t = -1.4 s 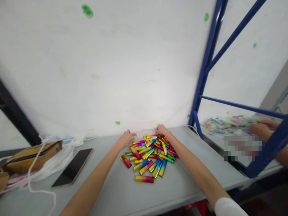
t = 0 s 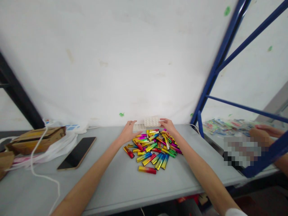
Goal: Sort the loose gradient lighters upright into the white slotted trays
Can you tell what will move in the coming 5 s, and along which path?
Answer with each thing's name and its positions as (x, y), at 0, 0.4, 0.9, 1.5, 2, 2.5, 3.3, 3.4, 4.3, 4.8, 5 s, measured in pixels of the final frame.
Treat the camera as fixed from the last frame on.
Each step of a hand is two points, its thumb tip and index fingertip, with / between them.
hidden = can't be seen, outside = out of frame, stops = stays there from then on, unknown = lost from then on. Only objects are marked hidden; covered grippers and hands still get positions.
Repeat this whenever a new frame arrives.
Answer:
white slotted tray: (152, 122) (138, 127) (107, 160) (129, 148) (139, 143) stops
red-gold gradient lighter: hidden hidden hidden (158, 125) (161, 124) (157, 125) (148, 129) (148, 130) (146, 134) (137, 135) (136, 136)
left hand: (140, 131)/(137, 121) (137, 134)/(133, 125) (104, 168)/(104, 156) (123, 155)/(126, 143) (138, 149)/(137, 138) (142, 150)/(140, 138) (138, 151)/(136, 140) stops
right hand: (159, 122)/(159, 119) (149, 124)/(147, 123) (153, 131)/(151, 131) (158, 125)/(156, 124) (159, 123)/(157, 124) unknown

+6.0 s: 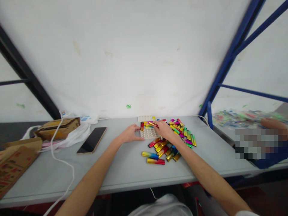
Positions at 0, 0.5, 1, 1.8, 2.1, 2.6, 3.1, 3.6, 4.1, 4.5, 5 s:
red-gold gradient lighter: (153, 124) (156, 123) (156, 124) (149, 125) (143, 129) stops
blue-gold gradient lighter: (150, 155) (150, 155) (150, 155) (150, 155) (150, 155) (150, 155) (149, 150) (155, 123) (155, 124) (154, 125) (145, 128)
right hand: (153, 126)/(153, 125) (155, 116)/(155, 124) (150, 121)/(154, 129) (146, 125)/(147, 128) (143, 128)/(145, 130) (144, 131)/(147, 130) (150, 152)/(149, 150) (153, 121)/(153, 125) unknown

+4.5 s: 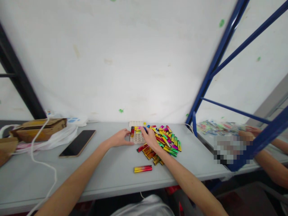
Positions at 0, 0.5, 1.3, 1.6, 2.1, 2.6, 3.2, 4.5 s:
blue-gold gradient lighter: (145, 130) (136, 132) (132, 133) (132, 133) (132, 133) (132, 133) (132, 133) hidden
blue-gold gradient lighter: hidden hidden (146, 130) (146, 130) (146, 125) (147, 126) (147, 127) (132, 135)
right hand: (141, 128)/(142, 134) (134, 131)/(136, 134) (145, 123)/(145, 124) (150, 127)/(149, 127) (145, 128)/(145, 125) (144, 124)/(145, 128) (143, 126)/(145, 132) (149, 130)/(150, 132)

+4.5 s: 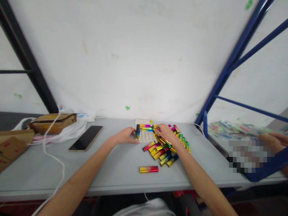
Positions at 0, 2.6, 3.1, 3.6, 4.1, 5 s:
gold gradient lighter: (155, 127) hidden (148, 127) (141, 134) (139, 135) (138, 136)

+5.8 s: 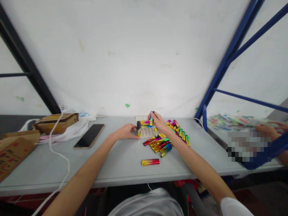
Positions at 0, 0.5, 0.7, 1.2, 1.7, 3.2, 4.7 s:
blue-gold gradient lighter: (152, 118) (151, 124) (149, 125) (146, 122) (142, 123) stops
red-gold gradient lighter: (150, 162) (150, 162) (150, 162) (150, 162) (150, 162) (149, 159) (147, 125)
right hand: (151, 113)/(150, 119) (150, 117)/(150, 128) (149, 119)/(150, 128) (146, 120)/(144, 122) (140, 123)/(140, 121) (148, 164)/(145, 159) (145, 124)/(150, 132)

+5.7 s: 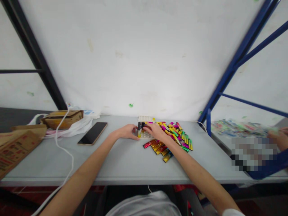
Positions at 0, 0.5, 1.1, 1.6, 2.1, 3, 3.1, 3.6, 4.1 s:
gold gradient lighter: (140, 133) (140, 133) (133, 133) (134, 132) (138, 133) (141, 132) stops
red-gold gradient lighter: (144, 128) (143, 128) (137, 127) (138, 127) (142, 127) (145, 127) stops
magenta-gold gradient lighter: (148, 124) (148, 124) (147, 124) (148, 125) (150, 119) (159, 122) (159, 123) (154, 125) (154, 126)
left hand: (139, 140)/(137, 132) (139, 140)/(137, 132) (132, 140)/(133, 131) (134, 140)/(135, 132) (139, 140)/(138, 133) (142, 138)/(138, 133) (142, 138)/(138, 133) (142, 140)/(137, 134) (141, 141)/(138, 134)
right hand: (144, 127)/(145, 129) (149, 127)/(150, 129) (149, 125)/(147, 125) (150, 126)/(150, 125) (151, 121)/(151, 119) (156, 119)/(158, 126) (155, 121)/(158, 128) (150, 124)/(152, 129) (150, 125)/(153, 131)

